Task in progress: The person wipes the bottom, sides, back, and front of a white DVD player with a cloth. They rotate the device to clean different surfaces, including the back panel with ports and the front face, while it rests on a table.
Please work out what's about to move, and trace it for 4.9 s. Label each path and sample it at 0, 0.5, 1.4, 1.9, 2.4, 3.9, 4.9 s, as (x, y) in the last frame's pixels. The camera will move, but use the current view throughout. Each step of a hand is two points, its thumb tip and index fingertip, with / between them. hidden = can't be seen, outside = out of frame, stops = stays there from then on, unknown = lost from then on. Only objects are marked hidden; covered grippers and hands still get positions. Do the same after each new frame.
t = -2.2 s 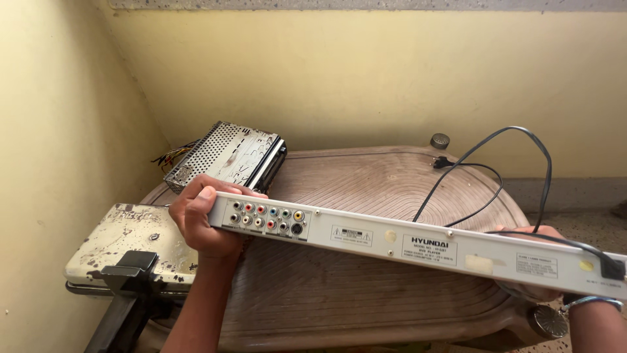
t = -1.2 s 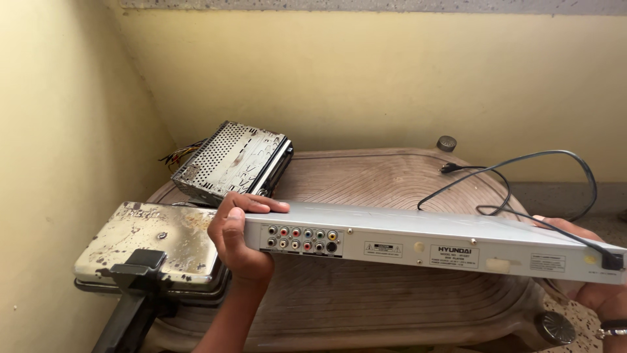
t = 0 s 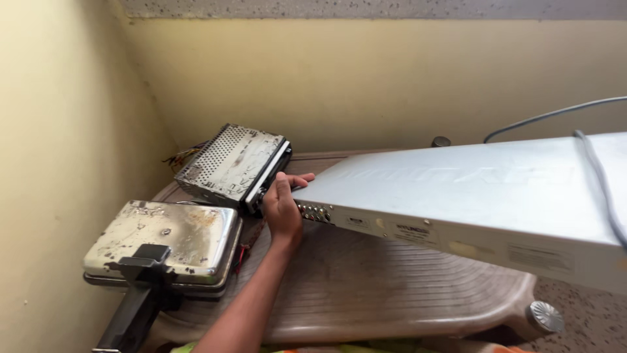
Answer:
white DVD player: (460, 206) (469, 195) (348, 113) (368, 116) (418, 104) (379, 125) (392, 103)
crumpled green and beige cloth: hidden outside (450, 13) (492, 20) (325, 67) (436, 52) (512, 32)
left hand: (279, 174)/(303, 187) (420, 258)/(397, 207) (332, 163)/(320, 138) (334, 170)/(320, 145) (324, 159)/(315, 152) (335, 174)/(323, 136) (372, 138)/(325, 100)
right hand: (577, 187)/(561, 187) (602, 163)/(579, 153) (404, 18)/(419, 15) (443, 9)/(448, 9) (312, 66)/(317, 64) (390, 28)/(402, 26) (470, 25)/(475, 14)

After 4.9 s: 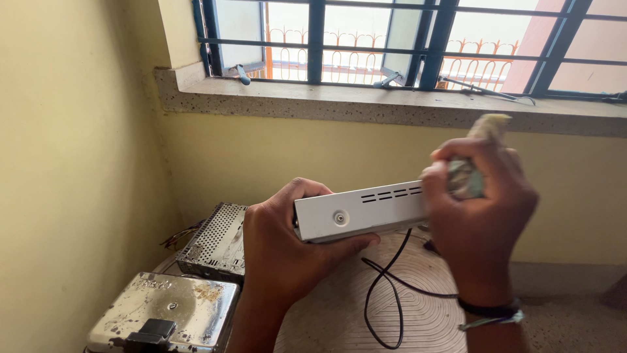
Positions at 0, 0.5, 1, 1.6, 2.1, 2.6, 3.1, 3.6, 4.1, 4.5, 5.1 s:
white DVD player: (387, 208) (386, 211) (392, 212) (395, 213) (389, 217) (396, 215) (398, 213) (401, 212) stops
crumpled green and beige cloth: (470, 165) (408, 190) (511, 165) (477, 171) (433, 180) (491, 169) (382, 194) (368, 203) (358, 208) (341, 220) (329, 225)
left hand: (372, 234)/(336, 200) (367, 237)/(334, 204) (375, 241)/(343, 206) (377, 244)/(342, 207) (377, 243)/(343, 210) (382, 243)/(346, 210) (366, 238)/(342, 209) (359, 236)/(342, 210) (357, 228)/(342, 210) (357, 225)/(344, 197) (355, 226)/(339, 208)
right hand: (442, 156)/(444, 151) (389, 188)/(382, 184) (491, 150)/(491, 145) (446, 157)/(449, 153) (397, 172)/(400, 160) (462, 160)/(462, 150) (360, 186)/(353, 166) (355, 212)/(343, 182) (345, 224)/(335, 194) (331, 233)/(324, 204) (319, 243)/(309, 203)

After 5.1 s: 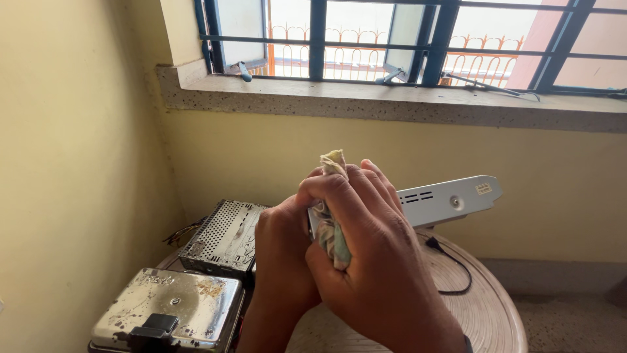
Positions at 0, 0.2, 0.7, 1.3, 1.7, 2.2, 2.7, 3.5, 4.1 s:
white DVD player: (407, 208) (399, 211) (401, 212) (403, 213) (404, 213) (395, 214) (394, 215) (394, 214) (404, 218)
crumpled green and beige cloth: (332, 221) (393, 197) (375, 205) (377, 203) (363, 216) (476, 187) (479, 196) (387, 223) (558, 181)
left hand: (357, 222)/(342, 204) (369, 237)/(345, 209) (362, 234)/(347, 207) (360, 236)/(348, 207) (353, 234)/(339, 206) (375, 246)/(344, 209) (378, 246)/(344, 206) (355, 243)/(338, 207) (378, 249)/(348, 210)
right hand: (323, 239)/(313, 199) (371, 210)/(365, 177) (360, 229)/(349, 181) (359, 222)/(354, 189) (354, 223)/(342, 192) (453, 181)/(444, 169) (455, 189)/(448, 177) (373, 216)/(369, 202) (530, 156)/(529, 153)

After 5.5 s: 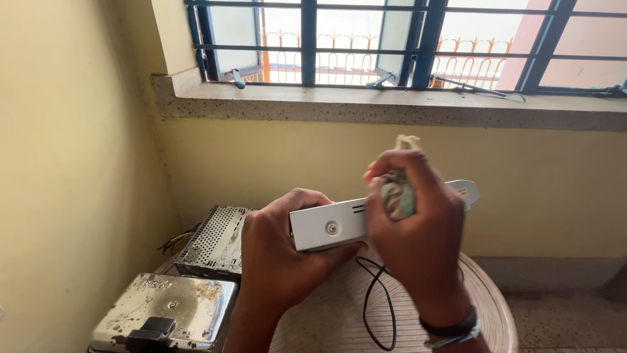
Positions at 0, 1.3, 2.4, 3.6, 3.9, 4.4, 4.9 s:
white DVD player: (377, 216) (395, 213) (397, 213) (386, 209) (395, 205) (393, 207) (395, 211)
crumpled green and beige cloth: (399, 188) (353, 197) (350, 199) (457, 172) (331, 201) (358, 196) (369, 191)
left hand: (358, 244)/(334, 213) (349, 239)/(336, 205) (354, 234)/(337, 198) (376, 238)/(319, 180) (339, 217)/(322, 202) (353, 218)/(329, 201) (366, 233)/(333, 203)
right hand: (375, 178)/(379, 167) (335, 201)/(334, 167) (336, 208)/(335, 170) (433, 170)/(438, 151) (316, 194)/(319, 181) (345, 192)/(347, 173) (354, 192)/(350, 169)

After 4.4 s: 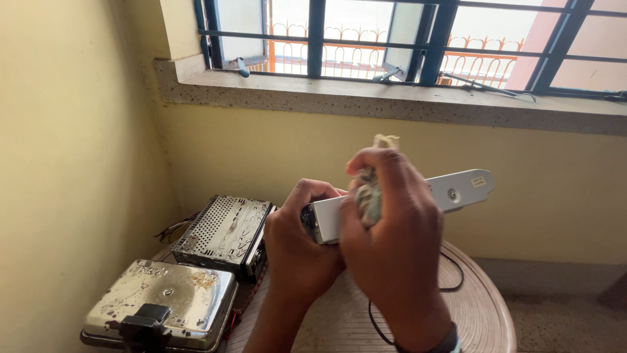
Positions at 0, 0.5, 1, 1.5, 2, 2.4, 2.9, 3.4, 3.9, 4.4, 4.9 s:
white DVD player: (404, 204) (406, 208) (409, 207) (411, 209) (389, 212) (410, 208) (389, 215) (393, 213) stops
crumpled green and beige cloth: (369, 191) (380, 186) (354, 194) (329, 204) (437, 182) (334, 210) (448, 188) (496, 189) (417, 208) (389, 210) (446, 183)
left hand: (362, 213)/(337, 195) (375, 229)/(342, 198) (359, 212)/(337, 197) (361, 223)/(338, 195) (382, 238)/(340, 203) (353, 225)/(337, 197) (380, 242)/(339, 204) (374, 243)/(339, 203) (374, 247)/(338, 205) (371, 241)/(340, 206) (376, 240)/(348, 209)
right hand: (355, 187)/(358, 167) (365, 186)/(362, 163) (339, 189)/(339, 170) (310, 202)/(313, 188) (417, 168)/(420, 161) (315, 198)/(316, 189) (427, 177)/(425, 167) (467, 178)/(461, 176) (392, 200)/(388, 193) (365, 210)/(363, 200) (426, 173)/(426, 165)

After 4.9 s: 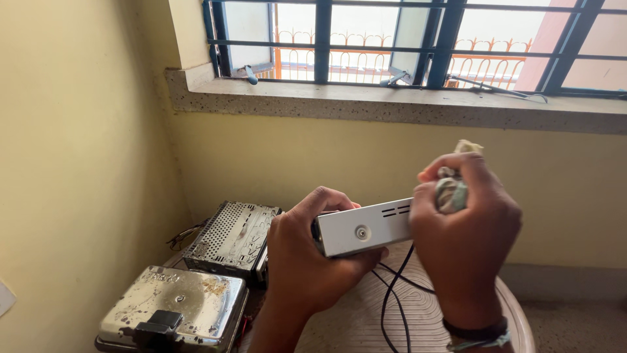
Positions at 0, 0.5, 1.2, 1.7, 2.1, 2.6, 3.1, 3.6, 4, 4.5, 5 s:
white DVD player: (402, 222) (397, 220) (400, 227) (397, 235) (393, 251) (380, 252) (384, 249) (395, 265) (357, 295) (413, 274) (421, 264)
crumpled green and beige cloth: (454, 186) (469, 187) (402, 198) (513, 219) (356, 252) (486, 219) (469, 206) (533, 206) (444, 251) (372, 275) (328, 256)
left hand: (383, 245)/(354, 214) (341, 251)/(342, 211) (338, 256)/(340, 219) (329, 263)/(330, 227) (330, 271)/(320, 236) (311, 276)/(313, 238) (316, 286)/(306, 237) (330, 308)/(313, 270) (301, 325)/(292, 321) (322, 345)/(310, 303) (327, 298)/(310, 275)
right hand: (433, 176)/(433, 169) (447, 163)/(443, 163) (382, 194)/(374, 175) (514, 200)/(510, 192) (340, 251)/(342, 228) (461, 207)/(452, 206) (490, 216)/(469, 207) (532, 208)/(504, 223) (423, 240)/(401, 240) (355, 259)/(354, 260) (316, 243)/(323, 246)

